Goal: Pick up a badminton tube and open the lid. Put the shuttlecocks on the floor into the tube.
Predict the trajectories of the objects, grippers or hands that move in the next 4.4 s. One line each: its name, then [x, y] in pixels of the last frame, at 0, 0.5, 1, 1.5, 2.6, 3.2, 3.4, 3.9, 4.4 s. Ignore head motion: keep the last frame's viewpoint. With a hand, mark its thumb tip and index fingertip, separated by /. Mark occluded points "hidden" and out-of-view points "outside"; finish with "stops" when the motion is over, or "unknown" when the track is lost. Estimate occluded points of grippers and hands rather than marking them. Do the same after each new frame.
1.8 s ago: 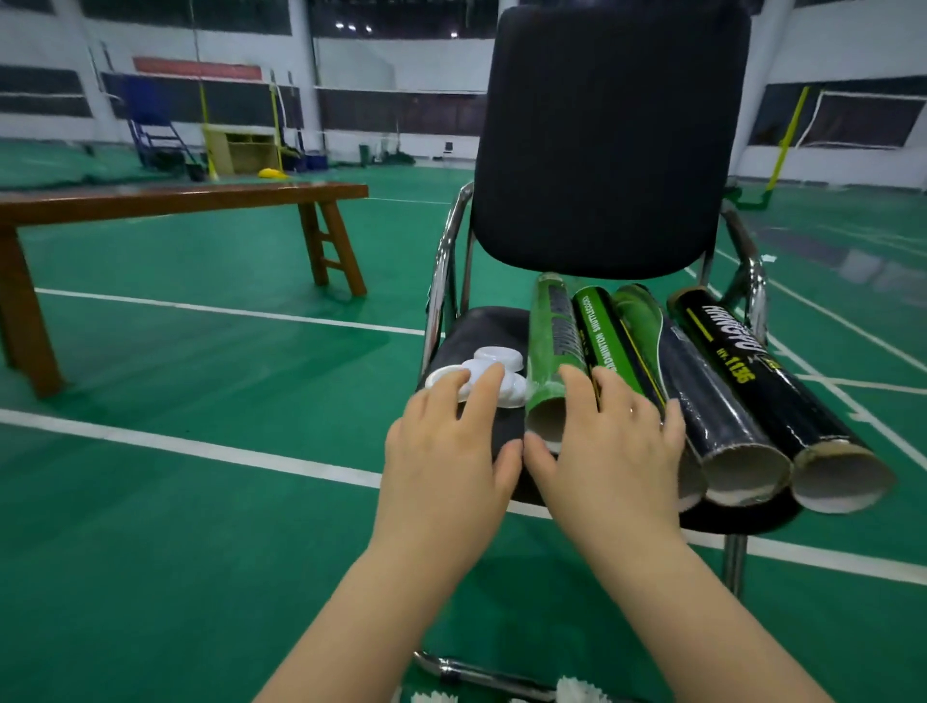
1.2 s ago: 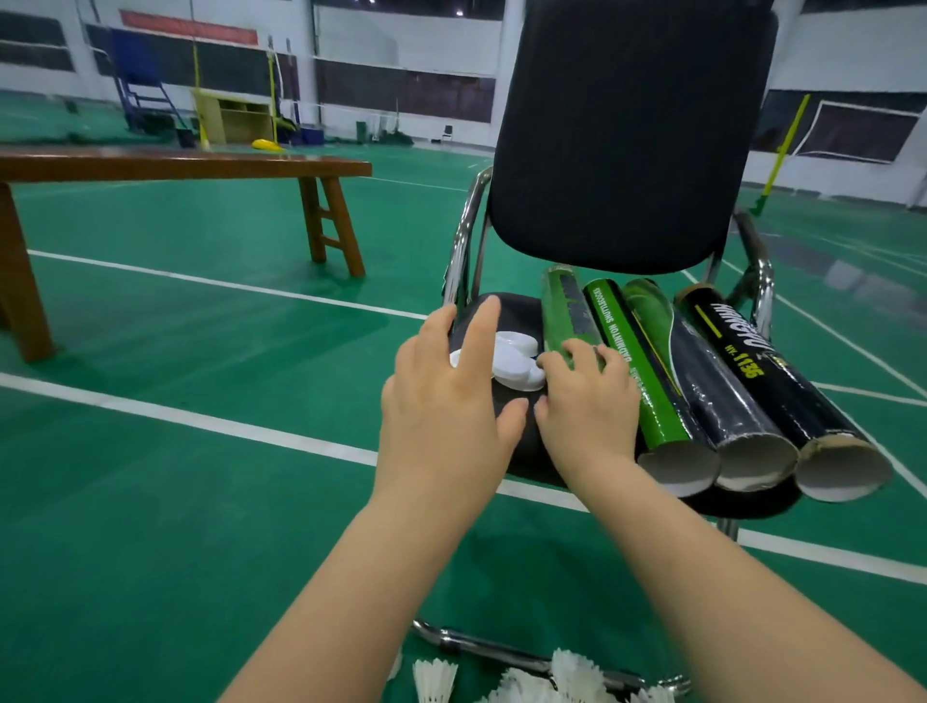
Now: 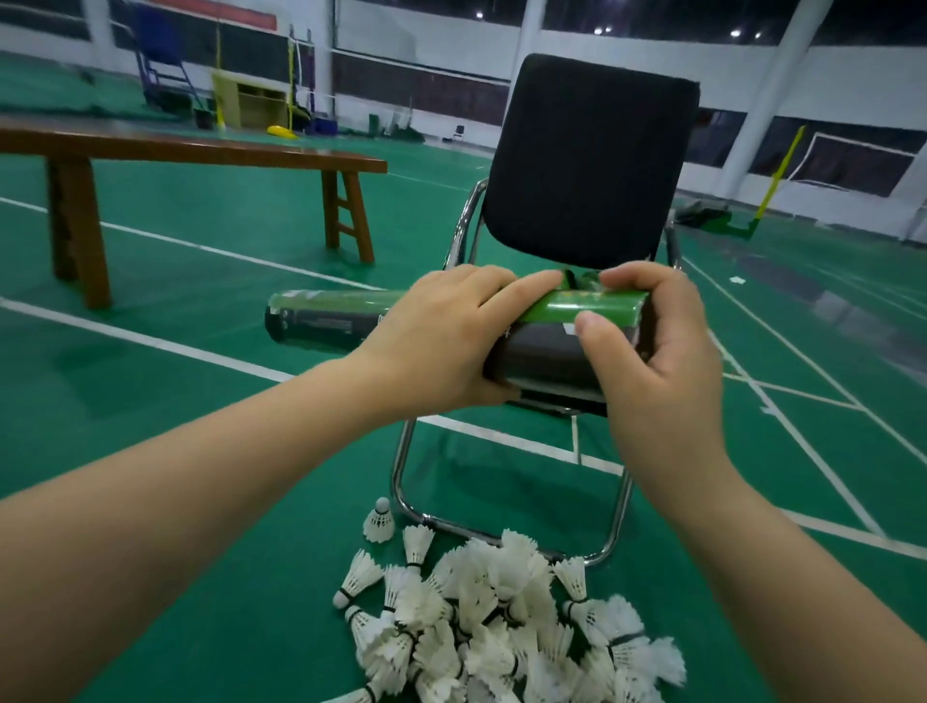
green and black shuttlecock tube: [456, 333] [428, 501] [407, 528] [358, 535] [387, 553] [331, 614] stops
white feather shuttlecock: hidden hidden hidden hidden [477, 528] [459, 518] [449, 514] [474, 504] [440, 509]
left hand: [515, 386]/[544, 269] [429, 540]/[444, 449] [402, 557]/[412, 486] [353, 562]/[361, 502] [387, 585]/[398, 514] [412, 599]/[417, 515] [433, 574]/[440, 485] [441, 564]/[444, 503] [442, 565]/[446, 494]
right hand: [580, 315]/[592, 276] [458, 463]/[461, 455] [453, 481]/[446, 489] [422, 570]/[402, 565] [502, 505]/[498, 515] [471, 512]/[461, 520] [462, 508]/[453, 517] [497, 487]/[486, 499] [429, 530]/[429, 543]

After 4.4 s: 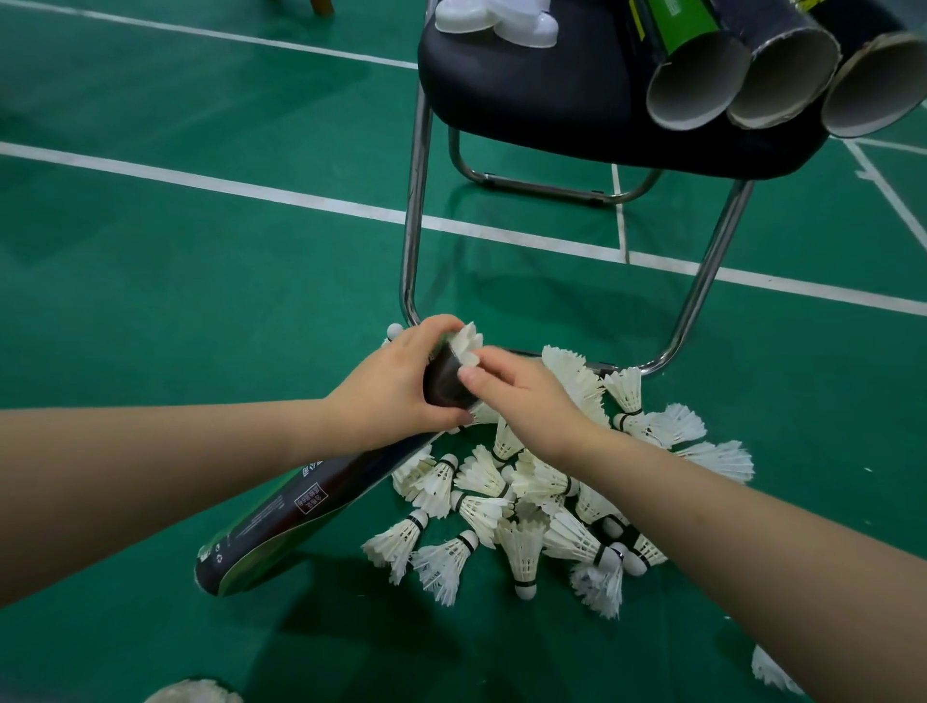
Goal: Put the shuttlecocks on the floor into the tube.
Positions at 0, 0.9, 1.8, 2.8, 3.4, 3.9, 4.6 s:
green and black shuttlecock tube: [342, 473] [299, 483] [304, 477] [259, 468] [252, 464] [251, 467] [311, 482]
white feather shuttlecock: hidden [517, 382] [495, 375] hidden hidden hidden hidden
white feather shuttlecock: [443, 365] [443, 365] [443, 365] hidden [438, 373] [429, 314] hidden
left hand: [475, 414]/[470, 323] [444, 436]/[438, 347] [449, 434]/[444, 349] [398, 413]/[389, 330] [392, 403]/[381, 326] [387, 406]/[375, 329] [455, 456]/[467, 347]
right hand: [452, 376]/[453, 389] [532, 378]/[525, 385] [517, 353]/[511, 370] [401, 334]/[395, 359] [434, 369]/[441, 346] [444, 292]/[438, 285] [482, 460]/[451, 453]

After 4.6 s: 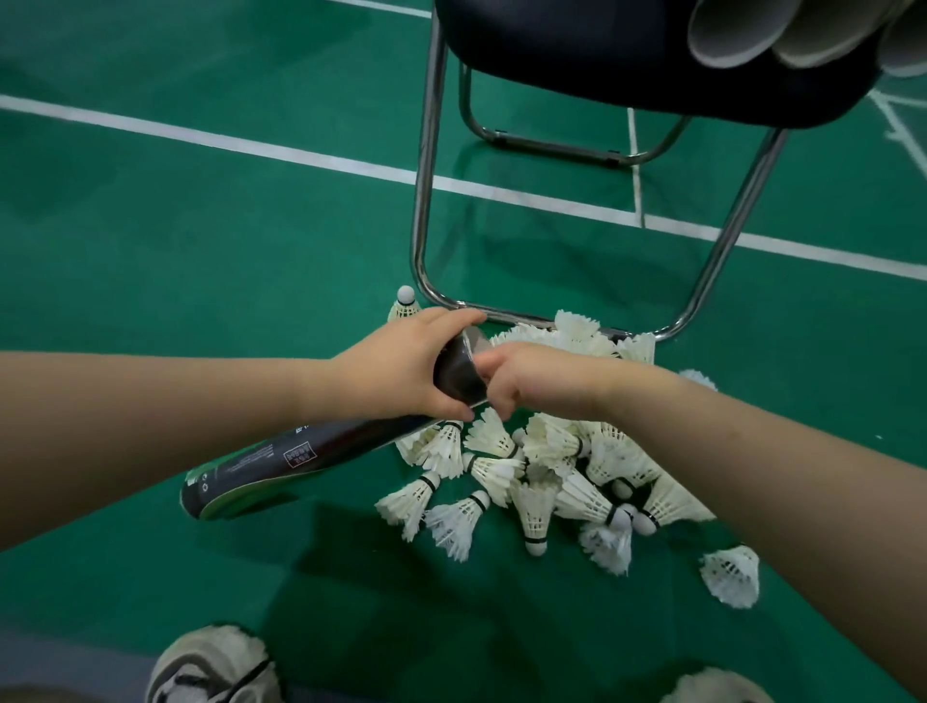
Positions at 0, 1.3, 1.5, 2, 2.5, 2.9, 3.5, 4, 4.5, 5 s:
green and black shuttlecock tube: [330, 439] [327, 430] [329, 436] [372, 458] [387, 461] [359, 467] [367, 475] [379, 484] [367, 510] [347, 461]
white feather shuttlecock: hidden [481, 416] [495, 341] hidden hidden hidden hidden hidden hidden hidden
white feather shuttlecock: hidden hidden [549, 437] [549, 437] [549, 437] [550, 439] [548, 405] [533, 363] hidden hidden
white feather shuttlecock: hidden hidden hidden hidden hidden hidden hidden [572, 425] [572, 425] [545, 426]
left hand: [474, 416]/[486, 306] [468, 387]/[465, 292] [470, 392]/[471, 297] [510, 400]/[501, 295] [539, 416]/[538, 320] [511, 429]/[510, 337] [512, 434]/[508, 342] [527, 431]/[520, 335] [523, 499]/[549, 391] [494, 426]/[493, 335]
right hand: [504, 417]/[471, 412] [484, 408]/[482, 408] [505, 317]/[499, 325] [504, 367]/[496, 374] [520, 393]/[519, 392] [582, 431]/[545, 409] [559, 400]/[558, 403] [542, 360]/[533, 375] [514, 513]/[510, 510] [576, 418]/[555, 413]

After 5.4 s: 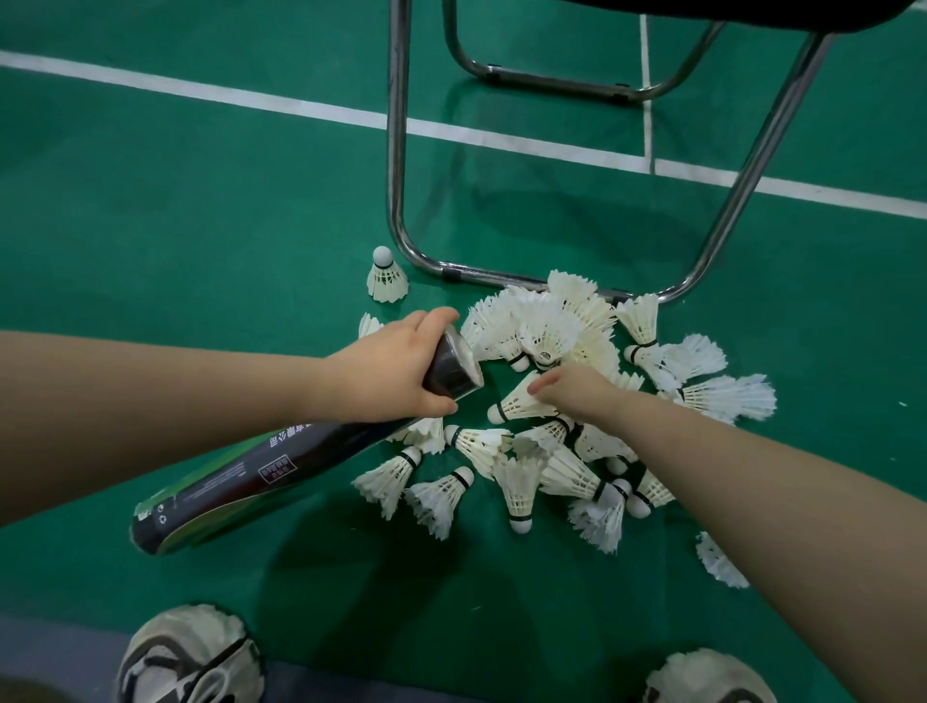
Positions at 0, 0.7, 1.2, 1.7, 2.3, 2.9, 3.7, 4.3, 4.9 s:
green and black shuttlecock tube: [304, 452] [295, 481] [313, 485] [335, 457] [332, 443] [352, 438] [353, 423] [364, 430] [367, 427]
white feather shuttlecock: [519, 401] [512, 345] hidden hidden hidden hidden hidden hidden hidden
white feather shuttlecock: hidden hidden hidden hidden [568, 288] [568, 288] [540, 297] [585, 314] [564, 297]
left hand: [464, 405]/[460, 304] [468, 420]/[460, 319] [494, 445]/[499, 330] [492, 413]/[487, 314] [490, 397]/[487, 302] [511, 394]/[508, 307] [511, 375]/[501, 289] [522, 385]/[515, 296] [525, 379]/[516, 291]
right hand: [540, 388]/[530, 390] [538, 340]/[559, 343] [459, 380]/[442, 403] [610, 319]/[600, 313] [567, 316]/[560, 323] [509, 357]/[511, 365] [560, 296]/[559, 307] [604, 308]/[600, 296] [584, 280]/[578, 292]

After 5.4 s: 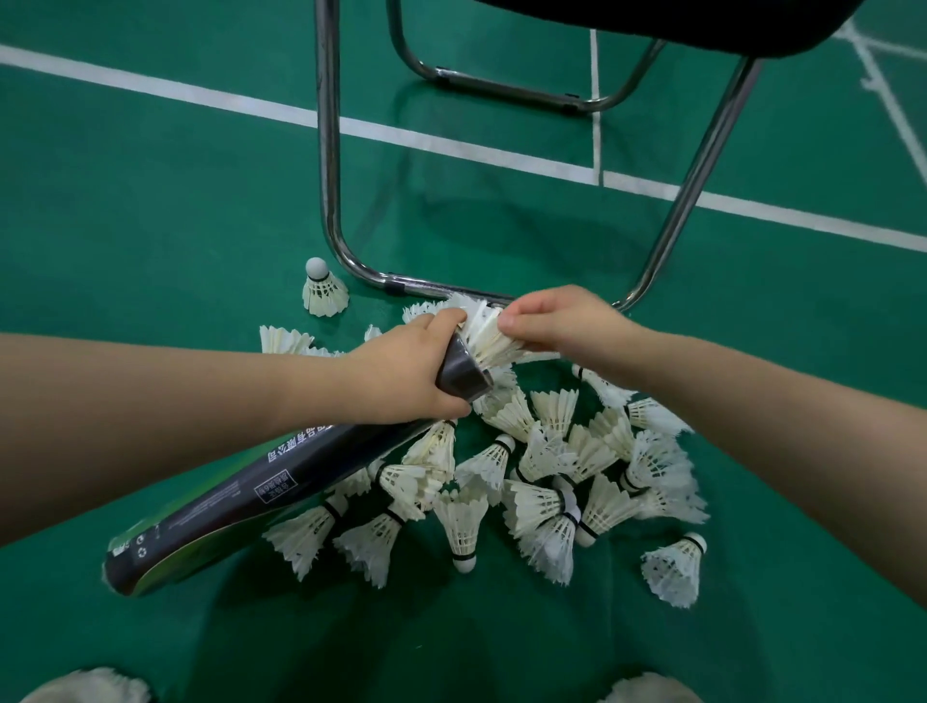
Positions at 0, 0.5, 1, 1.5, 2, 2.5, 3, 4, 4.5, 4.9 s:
green and black shuttlecock tube: [298, 470] [171, 559] [217, 544] [351, 449] [382, 443] [375, 449] [390, 456] [383, 462] stops
white feather shuttlecock: [540, 368] [540, 368] [540, 368] [540, 368] [545, 360] [562, 348] [635, 364] stops
left hand: [476, 406]/[469, 303] [432, 474]/[432, 316] [528, 430]/[518, 248] [533, 359]/[517, 252] [529, 379]/[516, 295] [526, 383]/[512, 290] [537, 390]/[521, 294] [531, 394]/[514, 300] stops
right hand: [494, 327]/[493, 344] [423, 510]/[389, 444] [483, 368]/[456, 348] [591, 347]/[583, 349] [552, 353]/[557, 348] [555, 350]/[545, 372] [549, 379]/[542, 385] [565, 391]/[555, 387] [528, 409]/[520, 402] [567, 354]/[578, 381]

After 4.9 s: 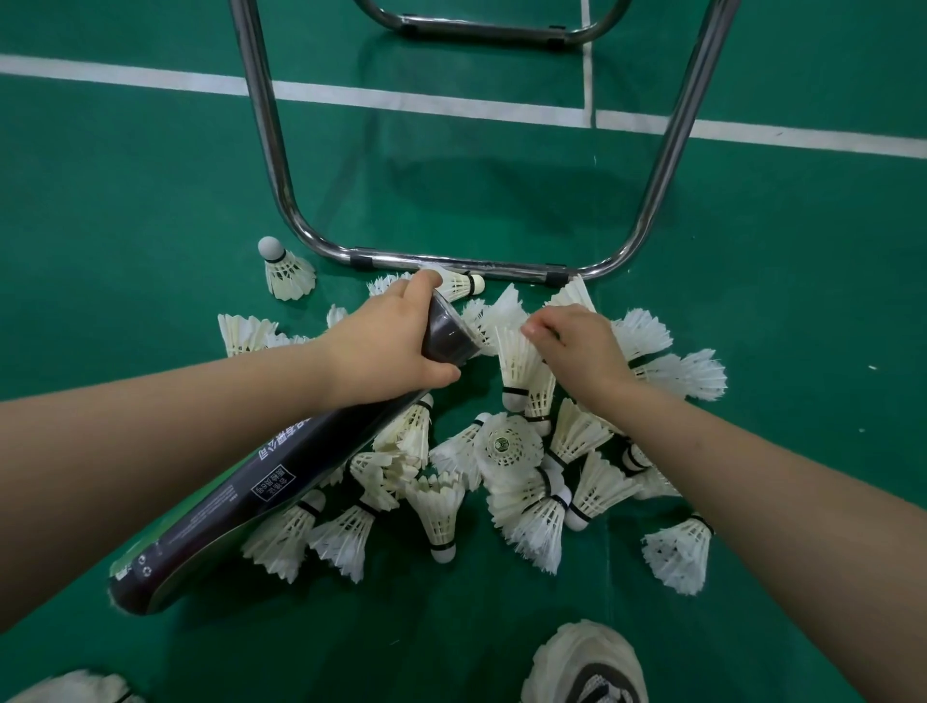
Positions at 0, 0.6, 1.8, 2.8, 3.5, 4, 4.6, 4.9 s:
green and black shuttlecock tube: [298, 457] [296, 461] [305, 477] [296, 486] [337, 491] [352, 502] stops
white feather shuttlecock: [516, 364] [496, 286] hidden hidden hidden hidden hidden hidden
white feather shuttlecock: [540, 394] [540, 394] [514, 390] [476, 370] hidden hidden hidden hidden
white feather shuttlecock: [575, 433] [575, 433] [575, 433] [575, 433] [575, 433] [570, 433] [578, 335] hidden
left hand: [466, 371]/[445, 268] [467, 378]/[451, 273] [477, 401]/[464, 298] [464, 401]/[447, 299] [516, 404]/[507, 299] [518, 429]/[513, 320] [520, 434]/[516, 324] [517, 438]/[513, 324]
right hand: [523, 319]/[533, 348] [529, 245]/[518, 260] [509, 378]/[498, 361] [460, 350]/[446, 372] [544, 331]/[538, 337] [578, 416]/[575, 400] [608, 312]/[602, 329] [508, 373]/[489, 404]

